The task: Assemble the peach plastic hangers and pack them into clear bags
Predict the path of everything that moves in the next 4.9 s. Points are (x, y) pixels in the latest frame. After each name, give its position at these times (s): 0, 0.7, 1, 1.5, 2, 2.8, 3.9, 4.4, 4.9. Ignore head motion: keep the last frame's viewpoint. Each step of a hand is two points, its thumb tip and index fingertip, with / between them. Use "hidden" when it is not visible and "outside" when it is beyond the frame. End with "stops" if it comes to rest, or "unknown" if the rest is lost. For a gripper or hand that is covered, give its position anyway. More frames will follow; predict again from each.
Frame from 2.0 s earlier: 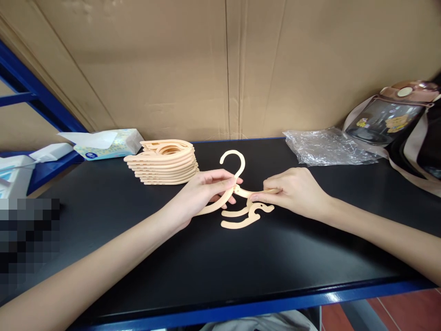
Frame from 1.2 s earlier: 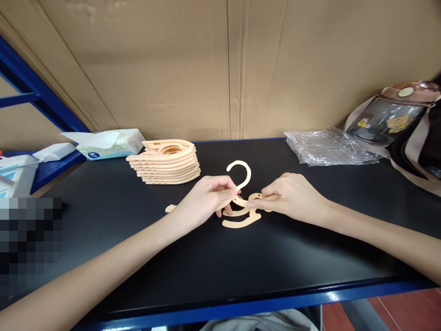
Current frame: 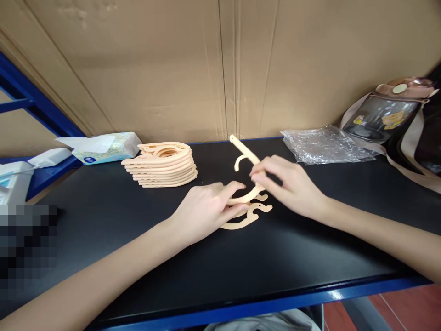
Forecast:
peach folding hanger with hook: (243, 196) (255, 187) (257, 186) (259, 187) (259, 187) (256, 179) (256, 177) (255, 178) (255, 181)
curved peach hanger extension: (252, 200) (252, 200) (252, 200) (252, 203) (248, 207) (228, 185) (229, 190) (230, 195) (232, 198)
curved peach hanger extension: (247, 220) (247, 220) (247, 220) (252, 226) (254, 238) stops
left hand: (244, 203)/(239, 192) (234, 192)/(242, 190) (242, 204)/(251, 196) (248, 222)/(255, 213) (240, 210)/(249, 208) (230, 188)/(228, 190) (235, 195)/(222, 201) stops
right hand: (255, 175)/(254, 177) (266, 169)/(261, 169) (267, 169)/(261, 170) (265, 170)/(261, 172) (260, 174)/(260, 179) (256, 190)/(260, 191) (253, 191)/(257, 194) (254, 194)/(258, 197) (254, 197)/(261, 201)

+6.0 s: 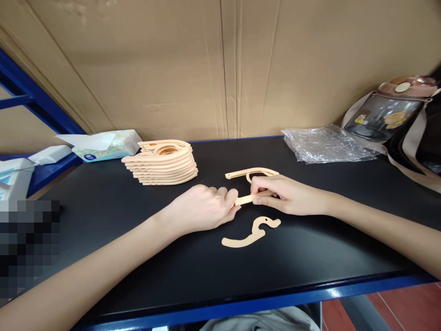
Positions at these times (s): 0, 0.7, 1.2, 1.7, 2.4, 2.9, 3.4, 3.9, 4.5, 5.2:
peach folding hanger with hook: (254, 185) (253, 185) (259, 189) (265, 192) (257, 192) (257, 192) (257, 192) (252, 186) (240, 200) (232, 199)
curved peach hanger extension: (231, 202) (226, 202) (226, 203) (232, 205) (240, 202) (237, 205) (236, 207) hidden hidden hidden
left hand: (236, 202)/(221, 206) (234, 203)/(225, 205) (233, 207)/(228, 207) (229, 205)/(241, 213) (232, 198)/(242, 198) (234, 200)/(247, 202) (245, 218)/(245, 206) (234, 192)/(238, 188) (233, 191)/(239, 184) (222, 186)/(222, 184)
right hand: (253, 202)/(262, 203) (251, 198)/(254, 198) (255, 177)/(253, 178) (259, 170)/(251, 174) (257, 174)/(249, 170) (257, 174)/(250, 170) (257, 174)/(251, 171) (260, 176)/(249, 166) (252, 186)/(243, 186) (254, 223)/(264, 218)

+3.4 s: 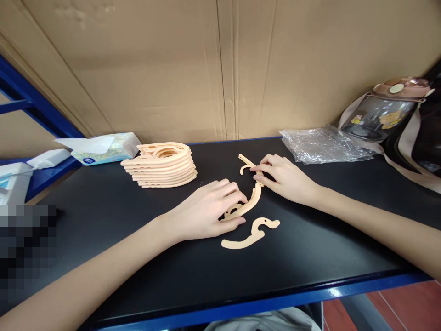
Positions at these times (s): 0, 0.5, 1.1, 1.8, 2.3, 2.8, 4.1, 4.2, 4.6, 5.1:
peach folding hanger with hook: (256, 193) (251, 188) (240, 202) (231, 200) (221, 201) (219, 203) (230, 193) stops
curved peach hanger extension: (254, 236) (254, 236) (254, 236) (254, 236) (247, 230) (268, 217) (265, 191) (263, 191) (269, 195) (269, 190)
left hand: (244, 219)/(245, 207) (233, 194)/(237, 190) (232, 193)/(238, 186) (222, 188)/(221, 186) (214, 183)/(227, 181) (219, 185)/(228, 181) (235, 199)/(230, 205) stops
right hand: (256, 175)/(250, 173) (258, 177)/(248, 167) (251, 188)/(242, 188) (253, 224)/(263, 219) (255, 227)/(248, 233) (257, 194)/(256, 201) (253, 190)/(259, 192) (254, 188)/(259, 193) (259, 178)/(260, 181) (267, 192)/(268, 194)

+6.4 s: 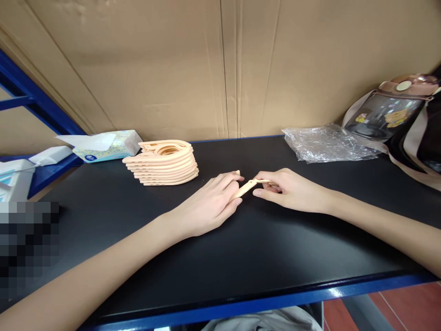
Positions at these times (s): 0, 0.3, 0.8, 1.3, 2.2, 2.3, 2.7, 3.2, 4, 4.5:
curved peach hanger extension: (265, 182) (265, 183) (264, 185) (263, 189) (263, 186) (264, 186) (265, 187) (263, 189) (269, 191) (268, 192)
left hand: (241, 200)/(245, 196) (242, 201)/(245, 198) (243, 202)/(247, 199) (242, 203)/(244, 205) (244, 204)/(248, 200) (244, 204)/(248, 199) (244, 204)/(250, 199) (244, 202)/(254, 199) (246, 203)/(255, 202) (245, 203)/(250, 204)
right hand: (254, 193)/(254, 193) (252, 189)/(257, 195) (252, 189)/(265, 198) (256, 192)/(265, 200) (250, 193)/(267, 198) (249, 192)/(266, 198) (251, 194)/(261, 200) (254, 196)/(264, 194) stops

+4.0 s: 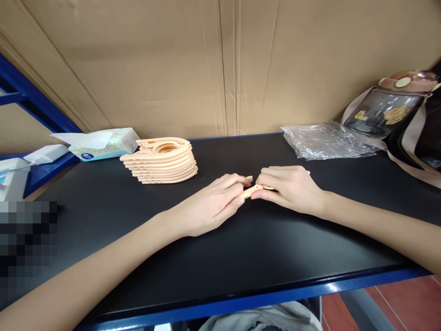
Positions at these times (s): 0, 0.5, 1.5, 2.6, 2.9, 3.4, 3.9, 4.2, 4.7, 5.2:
peach folding hanger with hook: (245, 193) (244, 193) (236, 194) (236, 194) (236, 194) (235, 193) (238, 191) (232, 193) (234, 196) (231, 198)
curved peach hanger extension: (269, 188) (267, 189) (268, 174) (257, 169) (257, 167) (256, 178) (258, 182) (263, 169) (257, 169) (257, 181)
left hand: (245, 200)/(254, 199) (244, 200)/(250, 201) (240, 194)/(241, 181) (242, 197)/(241, 182) (236, 195)/(241, 183) (244, 198)/(244, 195) (239, 191)/(238, 196) (233, 189)/(237, 186) (238, 192)/(237, 182) (233, 185)/(235, 175)
right hand: (253, 194)/(261, 192) (252, 194)/(261, 193) (268, 179)/(266, 183) (269, 172)/(261, 181) (266, 172)/(257, 176) (254, 188)/(257, 186) (254, 185)/(262, 186) (259, 176)/(262, 176) (261, 173)/(258, 178) (252, 196)/(264, 190)

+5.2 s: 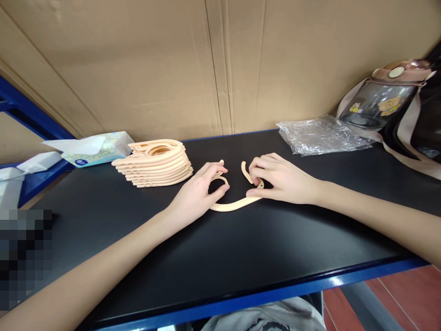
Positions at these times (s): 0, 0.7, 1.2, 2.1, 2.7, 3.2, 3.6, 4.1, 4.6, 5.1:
peach folding hanger with hook: (226, 199) (222, 205) (223, 204) (227, 196) (227, 199) (225, 198) (227, 198) (234, 186) (234, 183) (240, 185)
curved peach hanger extension: (252, 179) (246, 200) (241, 204) (246, 188) (239, 188) (239, 188) (238, 187) (241, 176) (242, 174) (247, 173)
left hand: (228, 185)/(230, 175) (224, 178)/(226, 178) (223, 178)/(224, 176) (228, 183)/(226, 177) (220, 187)/(238, 181) (218, 186)/(241, 185) (222, 186)/(240, 182) (221, 190)/(238, 180) (217, 188)/(237, 177) (215, 181)/(235, 175)
right hand: (247, 195)/(260, 189) (248, 221)/(263, 209) (249, 216)/(260, 214) (248, 198)/(237, 190) (245, 194)/(239, 180) (245, 195)/(239, 180) (246, 194)/(239, 180) (247, 190)/(241, 173) (245, 190)/(244, 172) (242, 195)/(244, 171)

